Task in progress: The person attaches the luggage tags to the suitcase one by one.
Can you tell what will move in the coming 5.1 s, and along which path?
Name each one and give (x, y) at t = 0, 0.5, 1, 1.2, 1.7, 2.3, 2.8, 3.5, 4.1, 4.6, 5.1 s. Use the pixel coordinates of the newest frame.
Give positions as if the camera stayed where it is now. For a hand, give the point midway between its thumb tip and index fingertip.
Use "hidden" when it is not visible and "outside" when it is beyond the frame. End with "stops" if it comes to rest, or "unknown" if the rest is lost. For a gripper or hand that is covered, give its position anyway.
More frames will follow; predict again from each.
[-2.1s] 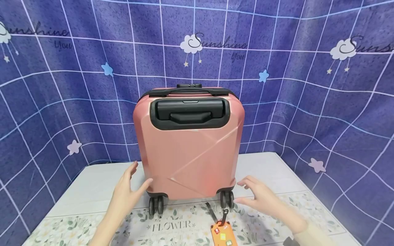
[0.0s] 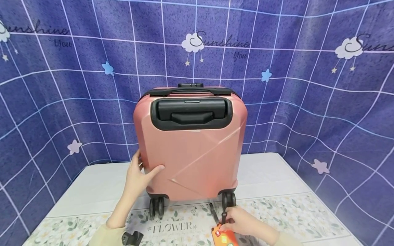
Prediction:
orange luggage tag: (225, 238) (225, 238) (224, 239) (225, 238) (227, 235) (230, 233) (233, 227) (234, 216) (236, 205) (233, 195) (234, 182)
right hand: (217, 229) (218, 226) (218, 225) (217, 225) (218, 220) (227, 219) (229, 211) (231, 199) (233, 187) (231, 176) (230, 162)

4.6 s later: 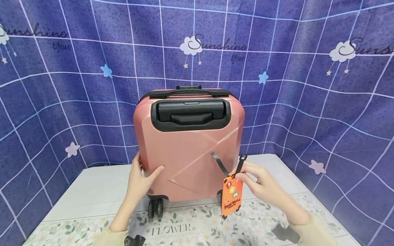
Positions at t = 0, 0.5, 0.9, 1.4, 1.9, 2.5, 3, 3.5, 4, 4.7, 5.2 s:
orange luggage tag: (232, 195) (233, 182) (233, 172) (233, 156) (235, 145) (227, 131) (220, 125) (213, 119) (214, 116) (209, 111) (207, 112)
right hand: (230, 177) (229, 163) (230, 154) (230, 137) (233, 124) (225, 110) (215, 104) (210, 99) (208, 95) (203, 89) (202, 91)

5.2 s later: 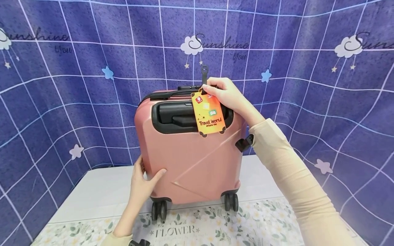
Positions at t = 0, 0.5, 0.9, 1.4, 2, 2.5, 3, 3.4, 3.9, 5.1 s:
left hand: (149, 162) (149, 163) (146, 165) (135, 161) (126, 145) (126, 131) (126, 115) (128, 103) (139, 96) (169, 74)

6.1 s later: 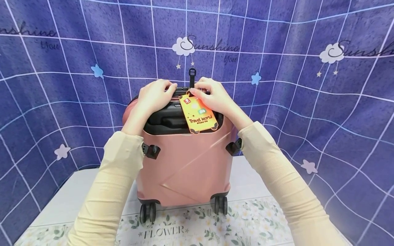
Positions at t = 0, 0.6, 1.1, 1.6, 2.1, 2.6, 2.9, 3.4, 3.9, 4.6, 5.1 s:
left hand: (172, 86) (170, 87) (176, 83) (180, 86) (175, 83) (173, 81) (174, 80) (174, 79) (176, 77) (180, 86) (180, 87)
right hand: (188, 93) (186, 92) (186, 91) (186, 91) (188, 87) (187, 85) (187, 85) (188, 83) (187, 82) (187, 77) (187, 77)

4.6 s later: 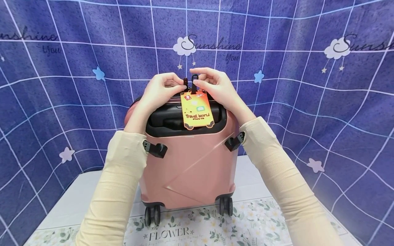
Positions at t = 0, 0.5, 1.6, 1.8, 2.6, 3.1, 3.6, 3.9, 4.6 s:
right hand: (188, 77) (188, 77) (188, 79) (187, 80) stops

